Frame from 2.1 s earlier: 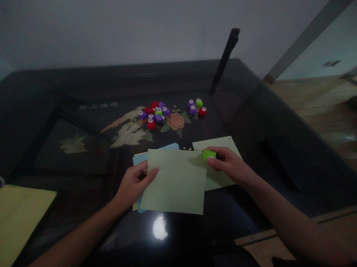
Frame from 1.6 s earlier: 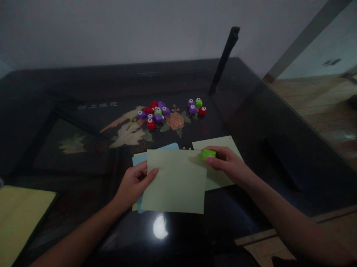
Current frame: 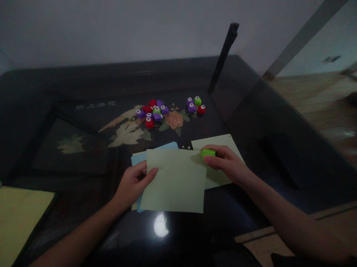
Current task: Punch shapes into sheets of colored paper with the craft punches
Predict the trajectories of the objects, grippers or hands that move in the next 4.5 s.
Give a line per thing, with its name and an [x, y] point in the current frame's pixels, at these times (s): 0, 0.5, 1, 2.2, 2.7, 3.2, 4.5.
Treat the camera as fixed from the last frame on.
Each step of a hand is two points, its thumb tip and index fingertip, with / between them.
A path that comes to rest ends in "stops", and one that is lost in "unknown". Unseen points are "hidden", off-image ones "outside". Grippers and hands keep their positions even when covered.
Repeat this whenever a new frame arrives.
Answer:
green craft punch: [208, 154] [209, 154] [200, 155] [192, 156] [197, 152] [202, 148] [211, 138]
pale green paper sheet: [174, 179] [174, 180] [162, 183] [159, 183] [159, 181] [152, 175] [153, 177]
left hand: [157, 170]/[156, 176] [158, 170]/[157, 174] [146, 174]/[147, 173] [144, 175]/[144, 177] [143, 173]/[145, 169] [136, 169]/[138, 163] [137, 170]/[141, 165]
right hand: [201, 158]/[203, 162] [201, 158]/[204, 162] [192, 157]/[197, 162] [187, 155]/[180, 155] [197, 144]/[185, 150] [204, 138]/[191, 148] [213, 131]/[208, 130]

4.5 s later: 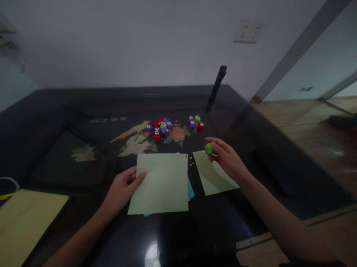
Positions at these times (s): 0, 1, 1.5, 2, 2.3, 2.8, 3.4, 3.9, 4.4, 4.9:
green craft punch: [209, 148] [196, 129] stops
pale green paper sheet: [160, 182] [163, 183] [176, 179] [224, 155] [222, 168] [219, 169] [217, 169] [219, 170] [222, 169] [232, 160]
stack of pale green punched paper: [219, 171] [219, 171] [219, 171] [219, 171] hidden hidden hidden hidden hidden [232, 162]
left hand: [149, 174]/[149, 171] [150, 175]/[153, 171] [158, 180]/[162, 174] [168, 195]/[178, 189] [202, 201]/[211, 195] [209, 199]/[215, 190] [209, 199]/[216, 188] [210, 200]/[217, 189] [209, 200]/[217, 189] [211, 165]/[204, 144]
right hand: [211, 143]/[207, 142] [195, 127]/[197, 124] [195, 168]/[197, 165] [239, 153]/[241, 149] [237, 161]/[237, 156] [232, 163]/[233, 159] [221, 159]/[218, 148] [226, 159]/[225, 153] [233, 160]/[234, 143] [248, 161]/[251, 151]

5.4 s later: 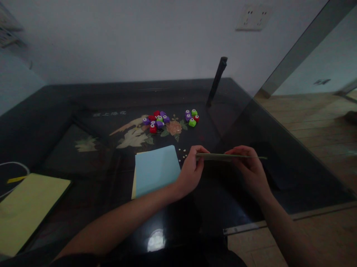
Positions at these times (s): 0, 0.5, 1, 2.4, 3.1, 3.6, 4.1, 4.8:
pale green paper sheet: [224, 156] [222, 147] [216, 159] stops
stack of pale green punched paper: [224, 158] [222, 148] hidden hidden hidden hidden hidden hidden
light blue paper sheet: [158, 171] [158, 171] [158, 171] [158, 172] [157, 172] [156, 172] [156, 171] [150, 169]
left hand: [202, 158]/[207, 154] [201, 155]/[197, 139] [206, 189]/[211, 176] [145, 167]/[142, 151] [142, 168]/[141, 153] [142, 168]/[141, 150] [141, 166]/[140, 149] [137, 161]/[142, 155]
right hand: [233, 157]/[236, 150] [234, 154]/[237, 145] [230, 162]/[227, 149] [192, 164]/[187, 165] [184, 173]/[178, 170] [185, 167]/[180, 166] [187, 166]/[182, 166] [185, 153]/[179, 153]

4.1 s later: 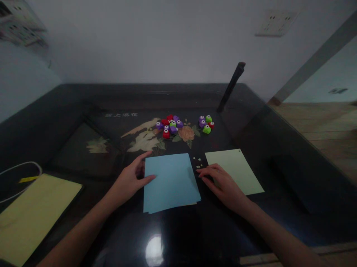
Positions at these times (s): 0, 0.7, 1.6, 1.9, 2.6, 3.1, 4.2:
light blue paper sheet: [170, 181] [166, 179] [160, 179] [160, 180] [163, 185] [163, 184] [183, 190]
red craft punch: [166, 134] [166, 134] [166, 134] [166, 134] [171, 141] [176, 139] [220, 155]
left hand: [155, 174]/[152, 155] [152, 169]/[155, 162] [149, 168]/[153, 161] [149, 169]/[153, 162] [151, 170]/[157, 165] [152, 171]/[157, 167] [166, 176]/[154, 184]
right hand: [204, 178]/[198, 177] [200, 162]/[194, 163] [186, 142]/[179, 142] [170, 132]/[161, 131] [175, 145]/[166, 137] [175, 143]/[176, 139] [222, 155]/[218, 151]

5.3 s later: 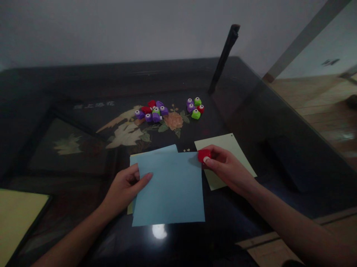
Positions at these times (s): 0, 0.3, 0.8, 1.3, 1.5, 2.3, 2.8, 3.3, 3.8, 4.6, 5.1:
light blue paper sheet: [170, 189] [170, 189] [171, 191] [178, 194] [177, 193] [178, 196] stops
right hand: [201, 161]/[200, 155] [201, 160]/[196, 155] [200, 157]/[203, 169] [204, 154]/[207, 166] [205, 154]/[208, 166] [203, 155]/[209, 166] stops

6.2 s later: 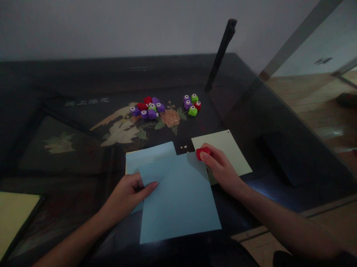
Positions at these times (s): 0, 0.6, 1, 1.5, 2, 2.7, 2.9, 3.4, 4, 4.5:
light blue paper sheet: [177, 195] [178, 196] [176, 199] [175, 191] [179, 203] [178, 205] [177, 205] [176, 184] [163, 190] [166, 193]
red craft punch: [202, 154] [202, 153] [201, 155] [199, 155] [194, 161] [195, 164] [195, 164] [199, 151] [192, 152] [192, 153]
left hand: [154, 184]/[146, 193] [157, 184]/[146, 195] [157, 189]/[157, 192] [143, 175]/[147, 157] [202, 169]/[188, 168] [202, 177]/[188, 170] [202, 177]/[190, 170] [152, 169]/[152, 155] [145, 167]/[145, 165] [146, 168]/[146, 165]
right hand: [198, 152]/[206, 162] [197, 152]/[206, 161] [196, 153]/[203, 163] [193, 155]/[201, 164] [186, 165]/[194, 167] [188, 170]/[196, 170] [188, 170]/[195, 169] [193, 151]/[200, 158] [191, 150]/[183, 154] [190, 150]/[183, 153]

